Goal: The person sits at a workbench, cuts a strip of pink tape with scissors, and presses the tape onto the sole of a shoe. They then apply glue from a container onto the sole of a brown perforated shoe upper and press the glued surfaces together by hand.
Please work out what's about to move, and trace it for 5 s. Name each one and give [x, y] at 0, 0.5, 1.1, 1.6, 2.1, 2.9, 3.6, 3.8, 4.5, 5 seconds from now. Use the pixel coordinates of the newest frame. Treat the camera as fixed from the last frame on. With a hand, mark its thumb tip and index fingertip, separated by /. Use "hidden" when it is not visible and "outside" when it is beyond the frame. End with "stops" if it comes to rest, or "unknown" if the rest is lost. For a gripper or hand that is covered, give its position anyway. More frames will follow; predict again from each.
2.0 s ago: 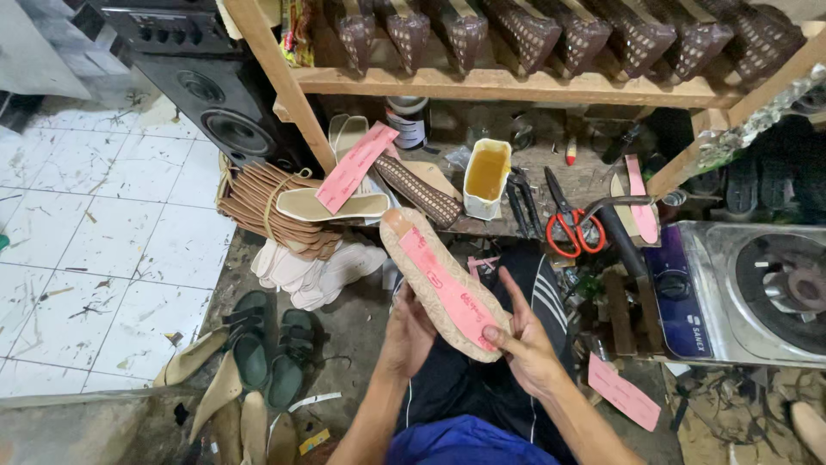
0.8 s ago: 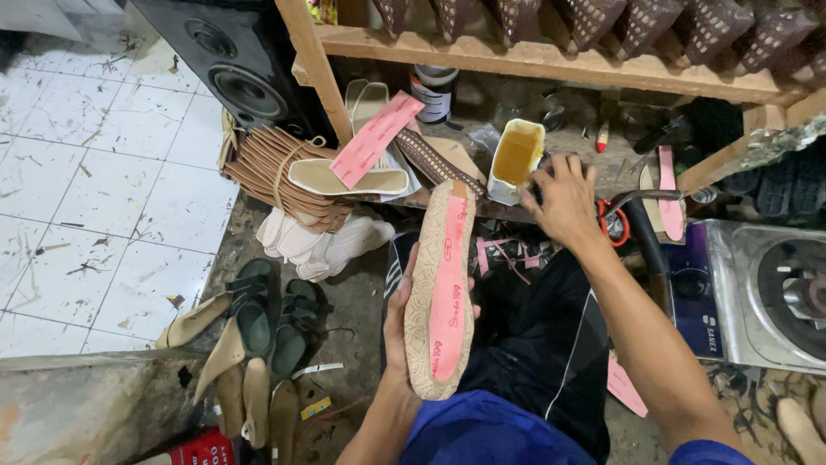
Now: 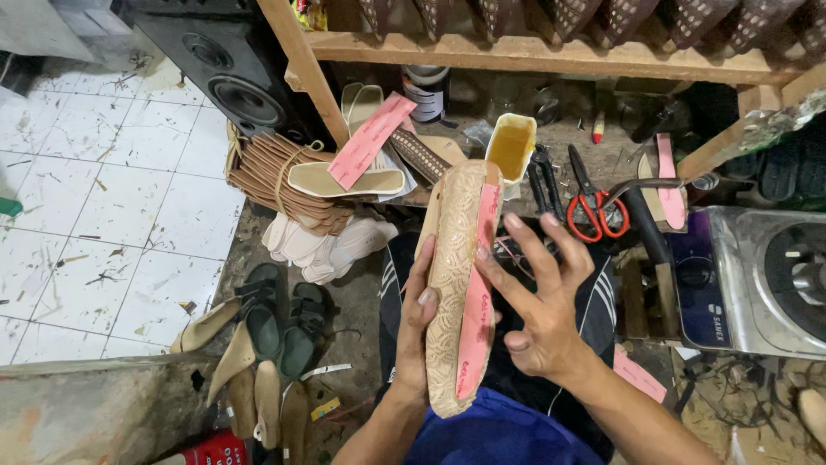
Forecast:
beige patterned shoe with pink sole strip: [462, 288] [472, 293] [476, 292] [482, 290] [484, 286] [480, 289] [468, 297] [448, 288] [454, 264] [470, 258]
left hand: [428, 293]/[437, 237] [433, 295]/[449, 239] [437, 290]/[455, 239] [443, 286]/[459, 237] [448, 277]/[461, 233] [446, 279]/[462, 237] [429, 280]/[455, 249] [408, 284]/[438, 250] [415, 261]/[437, 222] [439, 254]/[454, 212]
right hand: [509, 330]/[478, 242] [518, 338]/[484, 264] [512, 356]/[478, 295] [509, 349]/[483, 296] [508, 360]/[483, 310] [508, 317]/[485, 284] [522, 237]/[507, 222] [540, 170]/[529, 145] [533, 210]/[519, 198] [508, 310]/[479, 263]

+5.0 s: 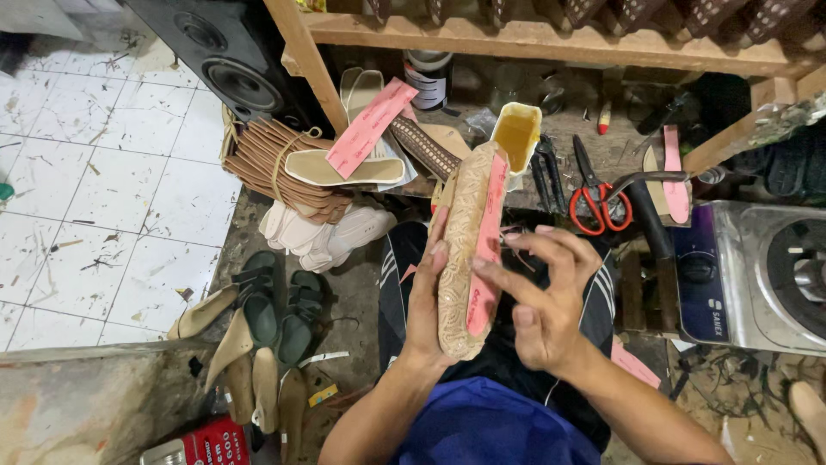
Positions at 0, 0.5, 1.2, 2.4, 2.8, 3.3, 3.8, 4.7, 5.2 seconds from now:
beige patterned shoe with pink sole strip: [470, 252] [478, 256] [480, 261] [482, 269] [484, 272] [478, 252] [438, 267] [468, 244] [476, 251]
left hand: [439, 248]/[455, 204] [448, 249]/[469, 204] [448, 250]/[473, 211] [445, 270]/[468, 219] [442, 267]/[475, 219] [486, 311]/[422, 230] [460, 305]/[398, 257] [499, 292]/[451, 260] [504, 298]/[452, 257]
right hand: [509, 307]/[480, 258] [508, 314]/[479, 266] [499, 337]/[469, 299] [520, 272]/[499, 244] [513, 303]/[489, 267] [624, 186]/[580, 155] [543, 176]/[516, 157] [503, 315]/[472, 252] [520, 303]/[482, 256]

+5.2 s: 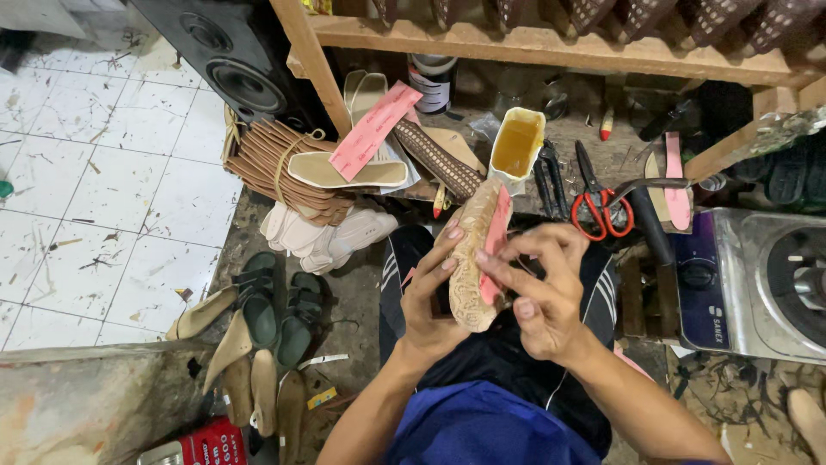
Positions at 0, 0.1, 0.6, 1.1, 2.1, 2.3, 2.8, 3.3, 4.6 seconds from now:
beige patterned shoe with pink sole strip: [479, 256] [479, 256] [481, 258] [483, 261] [486, 269] [487, 272] [488, 281] [487, 286] [424, 285]
left hand: [506, 303]/[456, 262] [507, 304]/[456, 261] [507, 303]/[458, 259] [507, 306]/[460, 261] [509, 315]/[464, 258] [507, 319]/[465, 257] [508, 328]/[468, 252] [507, 331]/[470, 253] [370, 243]/[407, 228]
right hand: [524, 309]/[485, 261] [528, 312]/[486, 267] [527, 319]/[483, 274] [533, 308]/[487, 269] [528, 329]/[486, 286] [524, 323]/[488, 282] [519, 321]/[488, 282] [515, 323]/[491, 290] [536, 172]/[516, 154]

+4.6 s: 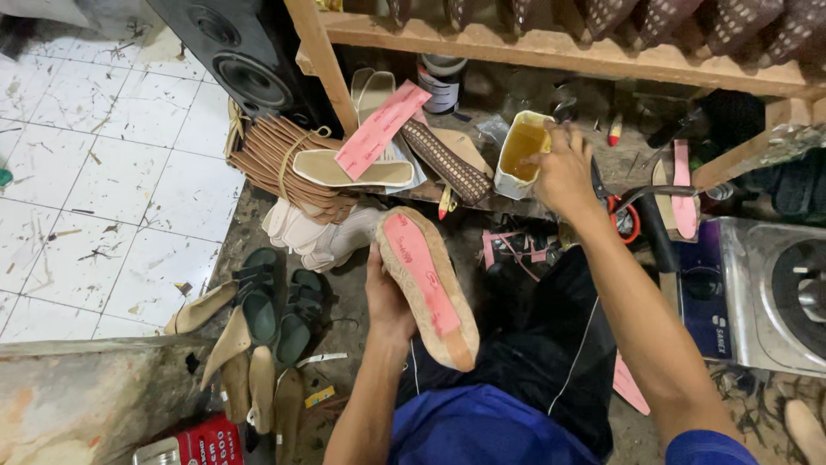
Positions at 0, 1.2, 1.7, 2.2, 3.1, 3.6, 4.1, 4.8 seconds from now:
beige patterned shoe with pink sole strip: [427, 287] [488, 289] [488, 295] [494, 317] [484, 329] [476, 338] stops
left hand: [374, 244]/[411, 229] [505, 340]/[469, 245] [499, 342]/[464, 246] [489, 338]/[466, 246] [477, 319]/[470, 246] [464, 304]/[465, 242] stops
right hand: [542, 176]/[523, 158] [552, 358]/[487, 271] [532, 336]/[491, 273] [528, 331]/[493, 270] [508, 303]/[493, 257] [507, 305]/[490, 258] [504, 316]/[486, 268] [508, 327]/[486, 287]

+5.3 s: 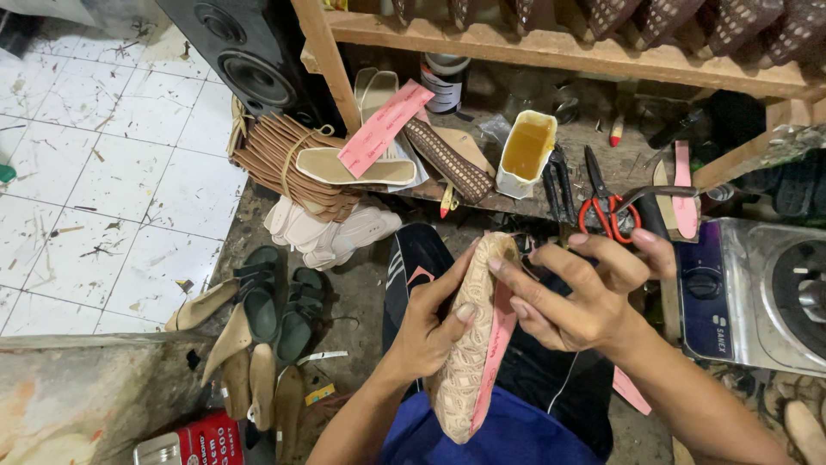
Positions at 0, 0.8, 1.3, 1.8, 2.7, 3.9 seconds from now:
beige patterned shoe with pink sole strip: [475, 336] [466, 294] [440, 303] [442, 311] [471, 328] [467, 338]
left hand: [477, 307]/[476, 243] [404, 244]/[430, 209] [402, 283]/[417, 242] [416, 280]/[414, 240] [458, 309]/[457, 251] [458, 307]/[464, 251]
right hand: [511, 296]/[503, 259] [606, 393]/[615, 299] [553, 183]/[536, 149] [546, 186]/[527, 172] [543, 325]/[490, 254] [525, 322]/[498, 274]

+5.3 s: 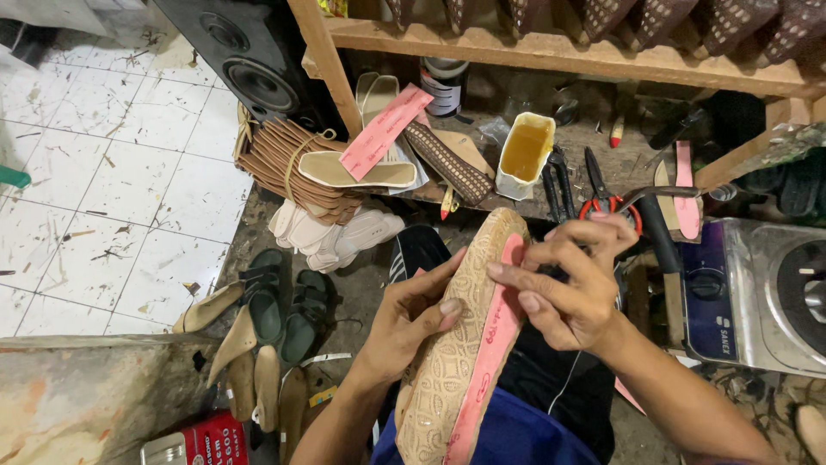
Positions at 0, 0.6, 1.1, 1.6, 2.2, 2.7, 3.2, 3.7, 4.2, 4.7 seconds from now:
beige patterned shoe with pink sole strip: [463, 341] [463, 332] [436, 298] [456, 293] [457, 304] [457, 303] [458, 302] [457, 295] stops
left hand: [457, 310]/[466, 255] [441, 284]/[456, 256] [402, 281]/[436, 271] [430, 278]/[447, 237] [429, 290]/[451, 244] [428, 287]/[448, 242] [428, 287]/[450, 241] [428, 281]/[445, 237] stops
right hand: [520, 295]/[496, 265] [538, 258]/[507, 252] [544, 185]/[527, 173] [505, 284]/[471, 229] [506, 287]/[482, 241] [506, 293]/[483, 253] [506, 301]/[482, 259] [501, 313]/[477, 274] [493, 321]/[473, 279] [494, 309]/[470, 276]

